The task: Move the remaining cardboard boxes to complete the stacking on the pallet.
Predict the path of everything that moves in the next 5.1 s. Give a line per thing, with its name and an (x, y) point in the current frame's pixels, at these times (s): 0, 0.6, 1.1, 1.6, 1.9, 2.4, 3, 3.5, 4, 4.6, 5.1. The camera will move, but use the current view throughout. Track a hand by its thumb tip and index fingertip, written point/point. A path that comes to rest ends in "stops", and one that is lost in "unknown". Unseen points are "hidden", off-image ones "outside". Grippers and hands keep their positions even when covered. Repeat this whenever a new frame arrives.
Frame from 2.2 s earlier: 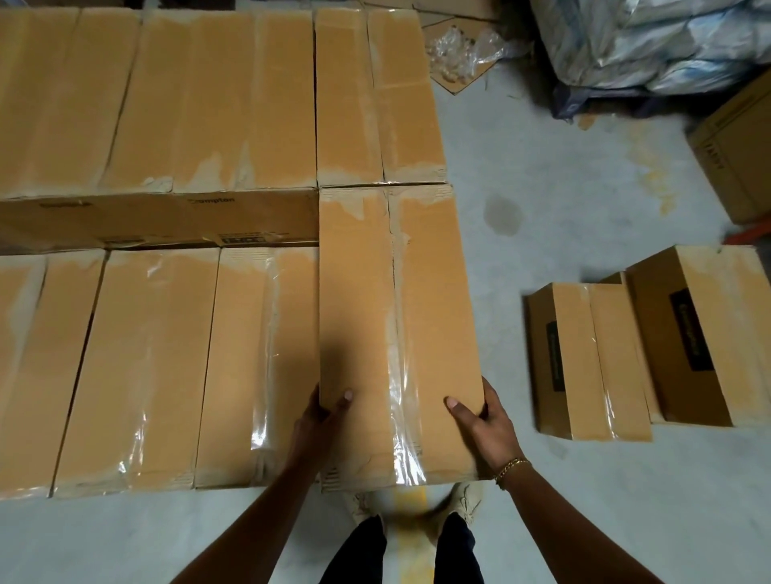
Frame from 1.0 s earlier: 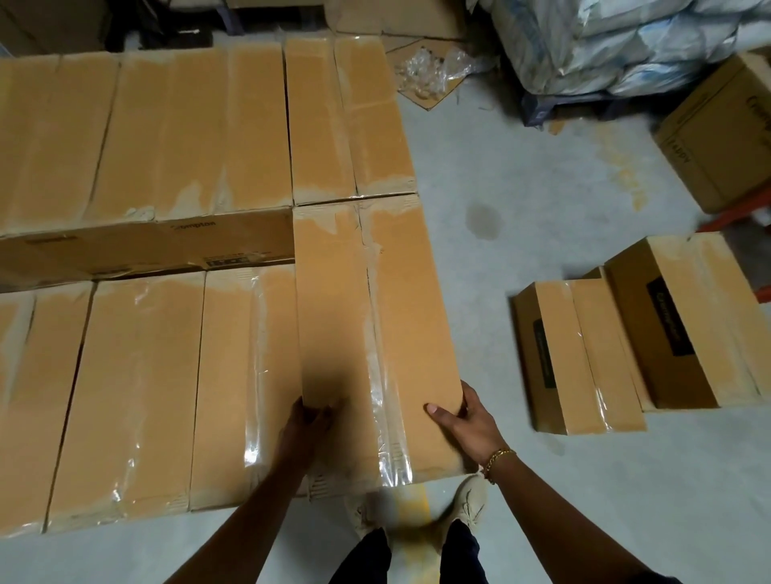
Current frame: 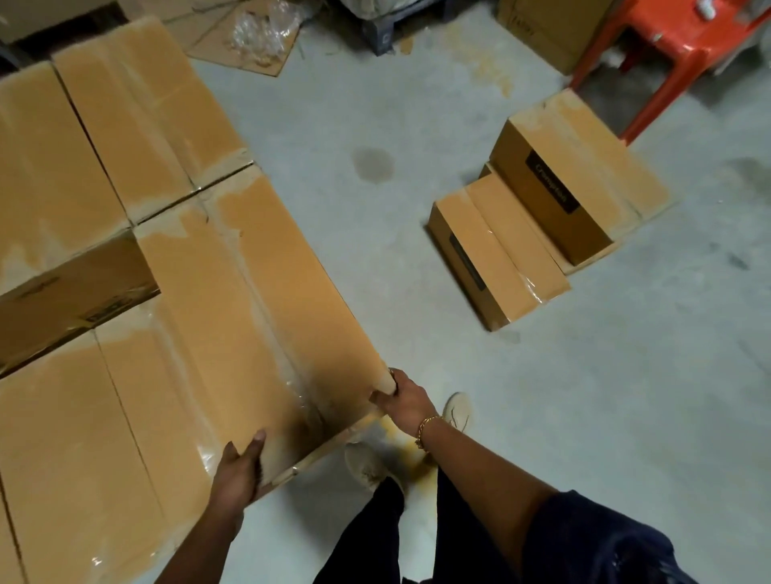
brown taped cardboard box: (259, 323) (266, 314) (281, 317) (295, 325) (295, 322) (291, 308) (269, 321) stops
left hand: (264, 426)/(243, 450) (260, 423)/(242, 445) (267, 425)/(260, 435) (267, 445)/(267, 448) (262, 444)/(266, 448) (261, 432)/(264, 433) (268, 426)/(230, 423) (417, 322)/(373, 311) (561, 271)/(524, 266) (536, 264)/(506, 281) (513, 287)/(497, 295)
right hand: (367, 392)/(382, 376) (380, 359)/(379, 378) (365, 374)/(380, 366) (382, 389)/(383, 375) (381, 385)/(382, 372) (378, 374)/(378, 361) (390, 367)/(399, 350) (513, 310)/(514, 298) (631, 259)/(623, 262) (584, 259)/(587, 265) (551, 276)/(555, 287)

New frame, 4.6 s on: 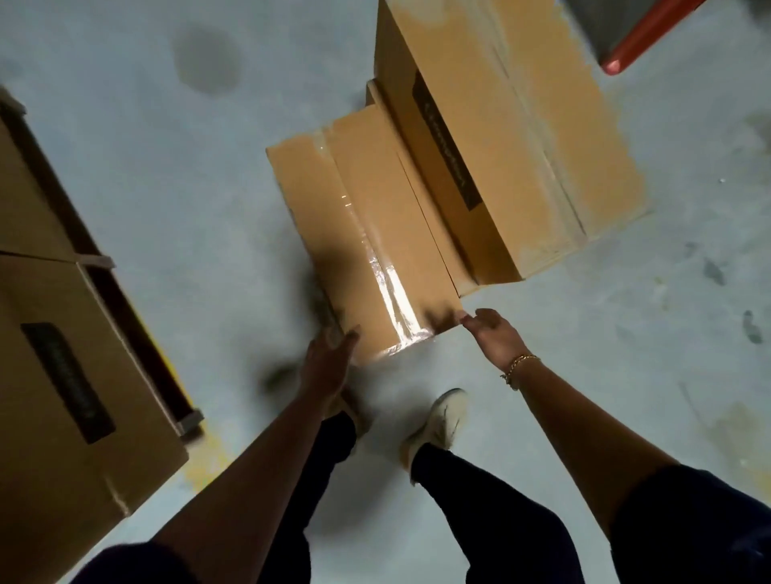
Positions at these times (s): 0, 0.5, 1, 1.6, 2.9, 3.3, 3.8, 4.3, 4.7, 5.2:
brown taped cardboard box: (361, 235) (365, 236) (333, 243) outside hidden hidden hidden outside outside outside
left hand: (362, 325)/(332, 330) (371, 317)/(357, 318) (317, 333)/(299, 334) unknown
right hand: (460, 313)/(473, 314) (434, 303)/(443, 313) (413, 318)/(421, 300) unknown

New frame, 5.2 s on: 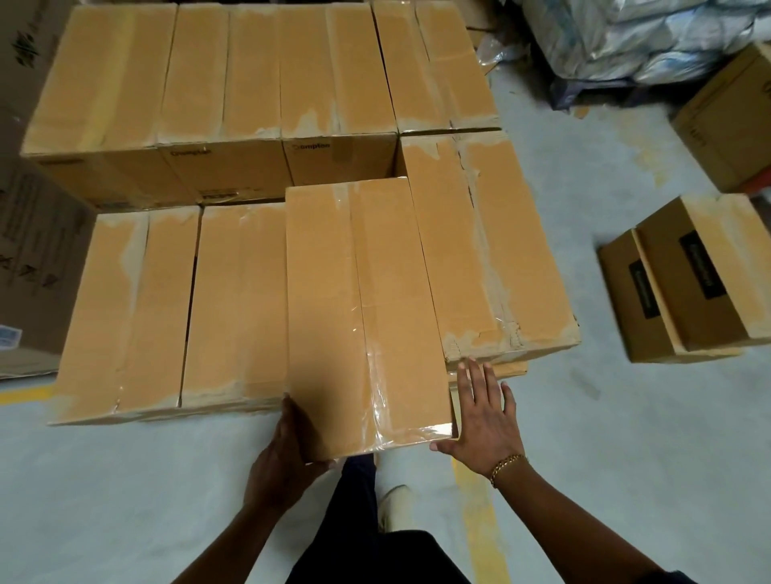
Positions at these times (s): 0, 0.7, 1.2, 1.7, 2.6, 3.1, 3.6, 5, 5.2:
brown taped cardboard box: (363, 311) (361, 270) (357, 257) stops
brown taped cardboard box: (717, 267) (717, 267) (717, 267) (717, 267) (717, 267) (717, 267) (717, 267) (717, 267) (742, 258)
left hand: (339, 465)/(285, 389) (336, 402)/(281, 338) (335, 383)/(280, 326) (333, 388)/(279, 324) (411, 261)/(387, 235) (642, 260)/(617, 239) outside outside/(735, 293) (755, 292)/(722, 298)
right hand: (427, 446)/(465, 366) (418, 382)/(454, 313) (416, 367)/(442, 316) (421, 364)/(453, 306) (509, 288)/(536, 269) (745, 323)/(752, 314) outside outside outside

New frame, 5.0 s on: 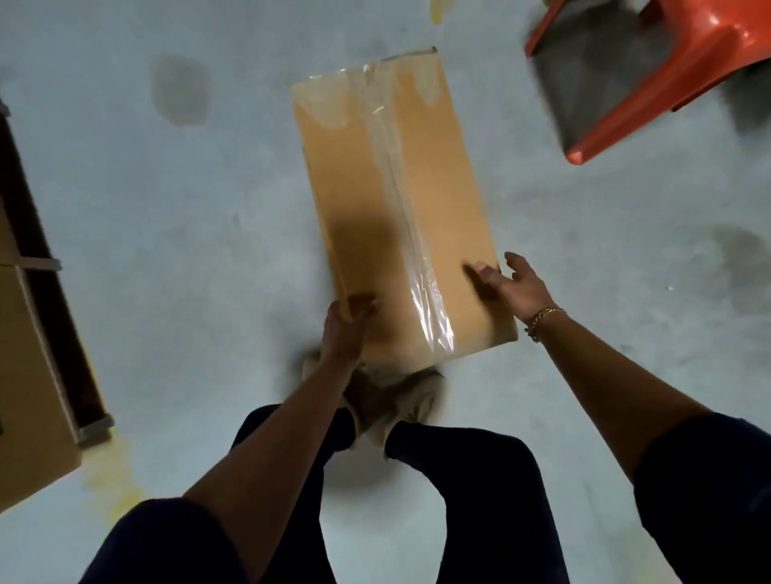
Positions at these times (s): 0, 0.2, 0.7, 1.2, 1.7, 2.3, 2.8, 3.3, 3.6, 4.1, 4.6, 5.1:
brown taped cardboard box: (401, 211) (400, 212) (360, 195) outside hidden hidden hidden outside outside outside outside outside
left hand: (381, 300)/(353, 303) (387, 295)/(366, 296) (259, 343)/(254, 327) unknown
right hand: (474, 263)/(501, 255) (458, 267)/(468, 260) (463, 291)/(474, 253) unknown

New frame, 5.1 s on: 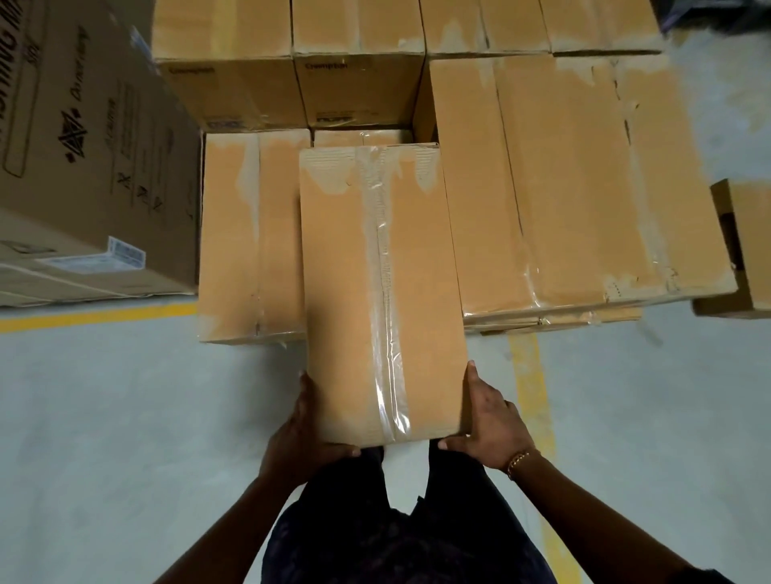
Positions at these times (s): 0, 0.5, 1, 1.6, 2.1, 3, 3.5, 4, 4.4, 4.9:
brown taped cardboard box: (383, 289) (380, 270) (376, 230) (377, 201) (375, 195) (376, 203) stops
left hand: (361, 456)/(299, 368) (354, 432)/(302, 342) (351, 383)/(302, 304) (347, 347)/(300, 272) (348, 340)/(297, 265) (356, 303)/(310, 258) (524, 283)/(498, 222) outside outside outside
right hand: (437, 446)/(474, 360) (433, 412)/(483, 339) (429, 366)/(477, 292) (429, 329)/(471, 264) (430, 326)/(467, 269) (455, 306)/(490, 258) (636, 315)/(671, 280) outside outside outside

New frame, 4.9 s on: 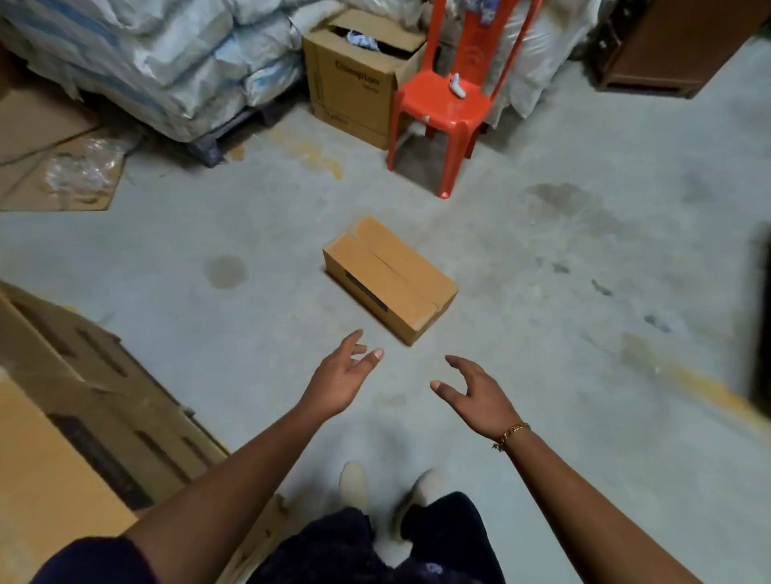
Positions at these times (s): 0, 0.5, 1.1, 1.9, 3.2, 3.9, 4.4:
brown taped cardboard box: (389, 277) (389, 277) (389, 277) (388, 241) outside hidden hidden
left hand: (380, 347)/(364, 330) (414, 262)/(396, 267) (403, 288)/(394, 299) (397, 263)/(382, 276) outside unknown
right hand: (434, 381)/(446, 357) (466, 258)/(466, 256) (426, 261)/(436, 259) (431, 247)/(433, 249) (292, 495)/(267, 458) outside unknown

